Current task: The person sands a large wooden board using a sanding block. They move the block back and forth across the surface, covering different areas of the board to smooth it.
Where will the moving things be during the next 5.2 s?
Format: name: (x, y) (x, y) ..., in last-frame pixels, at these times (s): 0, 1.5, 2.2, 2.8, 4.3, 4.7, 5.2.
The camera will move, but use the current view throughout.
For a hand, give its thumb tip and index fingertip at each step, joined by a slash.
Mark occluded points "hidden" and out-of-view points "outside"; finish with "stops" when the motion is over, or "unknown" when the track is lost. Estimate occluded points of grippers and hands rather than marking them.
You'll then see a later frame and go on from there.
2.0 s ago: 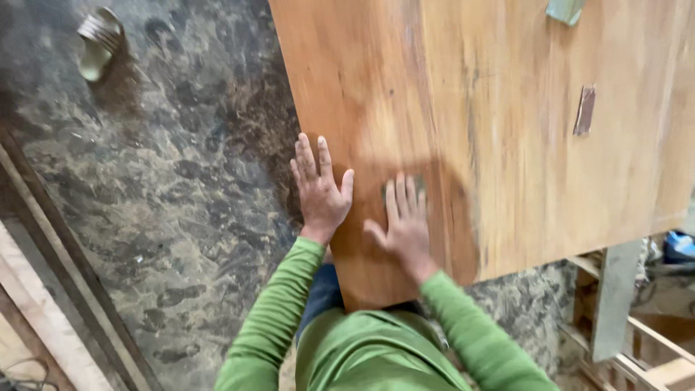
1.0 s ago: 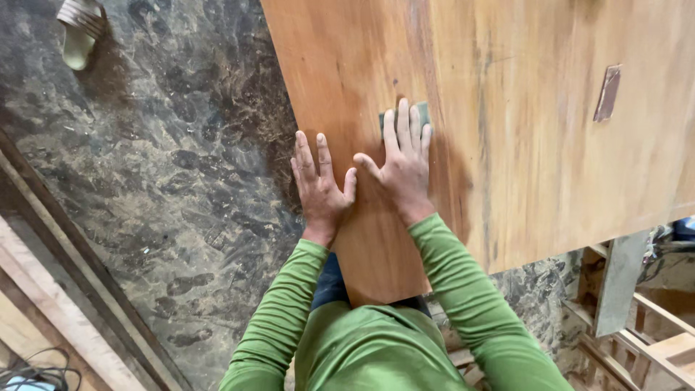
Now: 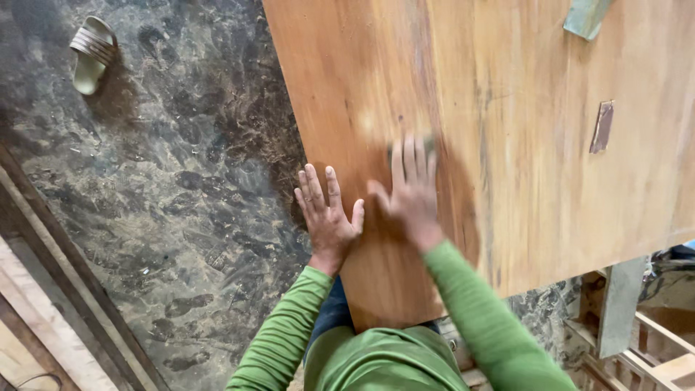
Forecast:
small green sanding block: (412, 150) (439, 50) (430, 90) (441, 214) (423, 168) (415, 53) (416, 20)
left hand: (361, 202)/(327, 169) (362, 201)/(328, 167) (362, 201)/(327, 166) (363, 202)/(329, 173) (345, 44)/(299, 3) stops
right hand: (367, 178)/(399, 136) (376, 89)/(423, 42) (370, 128)/(413, 72) (398, 255)/(426, 211) (388, 195)/(428, 146) (376, 101)/(417, 36) (376, 66)/outside

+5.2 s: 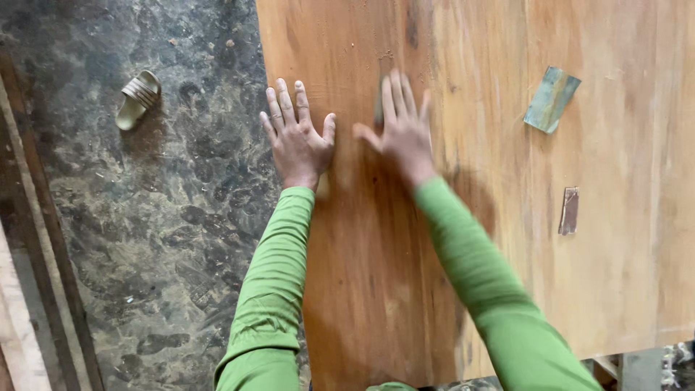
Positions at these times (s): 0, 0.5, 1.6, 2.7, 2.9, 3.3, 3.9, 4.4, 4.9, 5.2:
small green sanding block: (390, 100) (396, 95) (419, 80) (418, 86) (419, 95) (420, 92) (421, 88) (418, 82) (422, 106) (421, 65)
right hand: (355, 133)/(392, 83) (361, 123)/(400, 71) (385, 111)/(421, 65) (381, 116)/(419, 70) (382, 119)/(420, 74) (381, 117)/(421, 72) (382, 112)/(424, 68) (387, 94)/(421, 56) (413, 108)/(419, 82) (412, 81)/(418, 54)

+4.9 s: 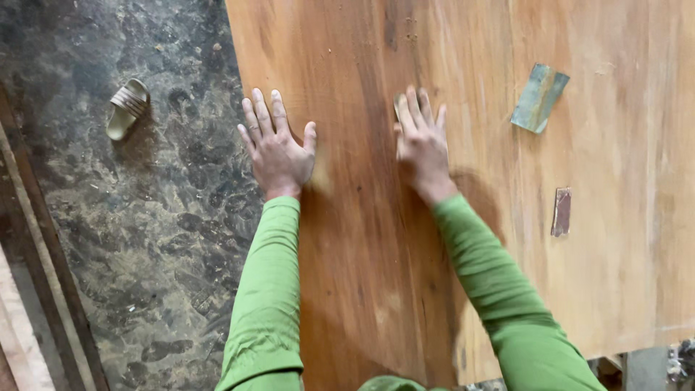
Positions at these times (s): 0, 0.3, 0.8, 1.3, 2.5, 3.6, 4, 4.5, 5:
small green sanding block: (407, 113) (403, 72) (402, 72) (400, 77) (404, 104) (387, 114) (379, 117) (419, 224) (430, 258)
left hand: (311, 127)/(271, 93) (313, 126)/(272, 92) (312, 125)/(272, 92) (311, 124)/(271, 91) (312, 127)/(273, 92) (313, 128)/(272, 94) (314, 123)/(273, 88) (362, 236)/(332, 202) (372, 279)/(346, 246)
right hand: (398, 115)/(403, 88) (394, 88)/(400, 60) (393, 84)/(400, 53) (388, 85)/(397, 54) (392, 112)/(400, 83) (372, 128)/(381, 97) (370, 136)/(379, 102) (403, 244)/(415, 217) (415, 280)/(426, 255)

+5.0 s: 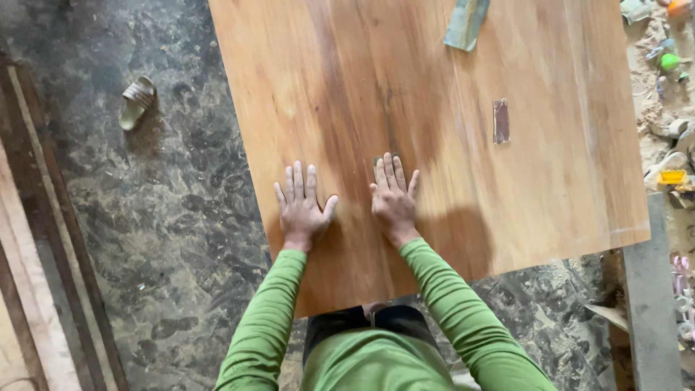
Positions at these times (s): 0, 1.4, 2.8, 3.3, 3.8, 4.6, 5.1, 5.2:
small green sanding block: (386, 174) (389, 162) (408, 131) (424, 205) (440, 222) (420, 111) (424, 119) (422, 119)
left hand: (335, 197)/(309, 166) (326, 139)/(300, 109) (327, 140)/(301, 110) (335, 141)/(304, 112) (389, 150)/(359, 119) stops
right hand: (374, 196)/(381, 172) (376, 175)/(385, 148) (395, 145)/(404, 118) (409, 218)/(418, 190) (418, 233)/(433, 201) (399, 136)/(418, 103) (402, 147)/(422, 113) (400, 150)/(420, 115)

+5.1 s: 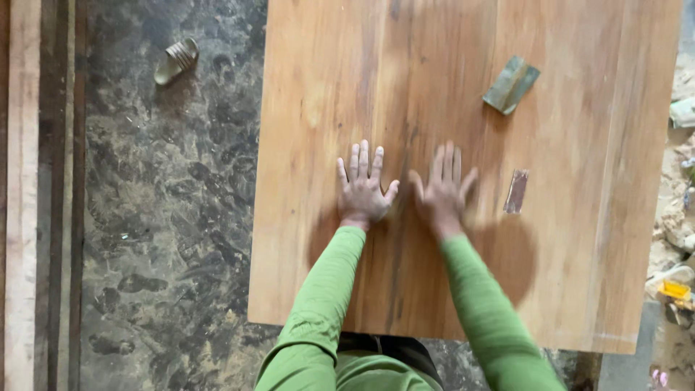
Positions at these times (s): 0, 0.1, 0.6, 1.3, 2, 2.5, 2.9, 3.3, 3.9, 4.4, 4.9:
small green sanding block: (442, 165) (440, 165) (444, 154) (424, 219) (429, 164) (427, 214) (425, 175) (433, 153) (445, 229) (455, 281) (460, 252)
left hand: (396, 183)/(377, 148) (396, 184)/(377, 149) (397, 182)/(379, 146) (391, 182)/(377, 148) (389, 180)/(375, 147) (391, 181)/(377, 146) (389, 182)/(373, 148) (393, 181)/(378, 147) (393, 189)/(374, 155) (393, 246)/(380, 208) (422, 248)/(414, 213)
right hand: (412, 185)/(442, 158) (409, 187)/(439, 159) (406, 182)/(441, 152) (394, 222)/(423, 191) (397, 182)/(426, 156) (397, 228)/(427, 200) (397, 193)/(424, 163) (404, 164)/(433, 138) (412, 240)/(443, 218) (419, 283)/(456, 264) (427, 265)/(462, 237)

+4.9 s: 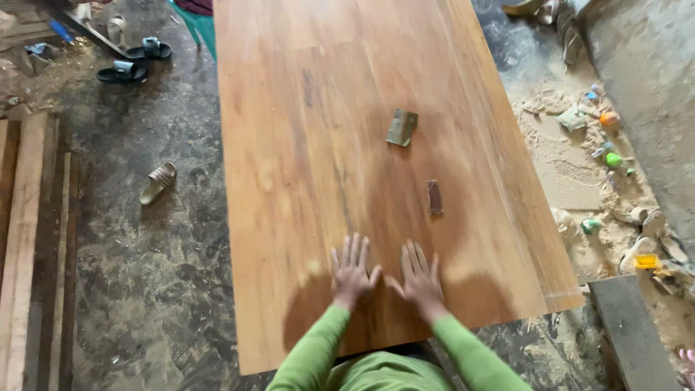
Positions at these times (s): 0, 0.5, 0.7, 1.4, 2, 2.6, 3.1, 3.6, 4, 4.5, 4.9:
small green sanding block: (410, 258) (415, 238) (399, 172) (398, 188) (392, 187) (389, 147) (393, 142) (385, 109) (415, 211) (440, 308) (436, 288)
brown sandpaper strip: (434, 197) (434, 197) (442, 135) (443, 109) (443, 109) (443, 109) (443, 109) (443, 109) (443, 109) hidden hidden
left hand: (379, 265)/(363, 237) (369, 215)/(353, 192) (368, 216)/(351, 194) (369, 215)/(352, 193) (360, 217)/(352, 194) (360, 217)/(352, 194) (359, 217)/(351, 194) (360, 218)/(351, 196) (359, 215)/(350, 193) (382, 250)/(360, 228) (394, 291)/(372, 268)
right hand: (388, 279)/(407, 246) (395, 261)/(409, 226) (379, 198)/(396, 169) (375, 210)/(391, 176) (369, 203)/(384, 170) (368, 168)/(384, 138) (372, 163)/(391, 134) (362, 132)/(381, 105) (390, 221)/(405, 186) (414, 325)/(430, 282) (410, 317)/(430, 273)

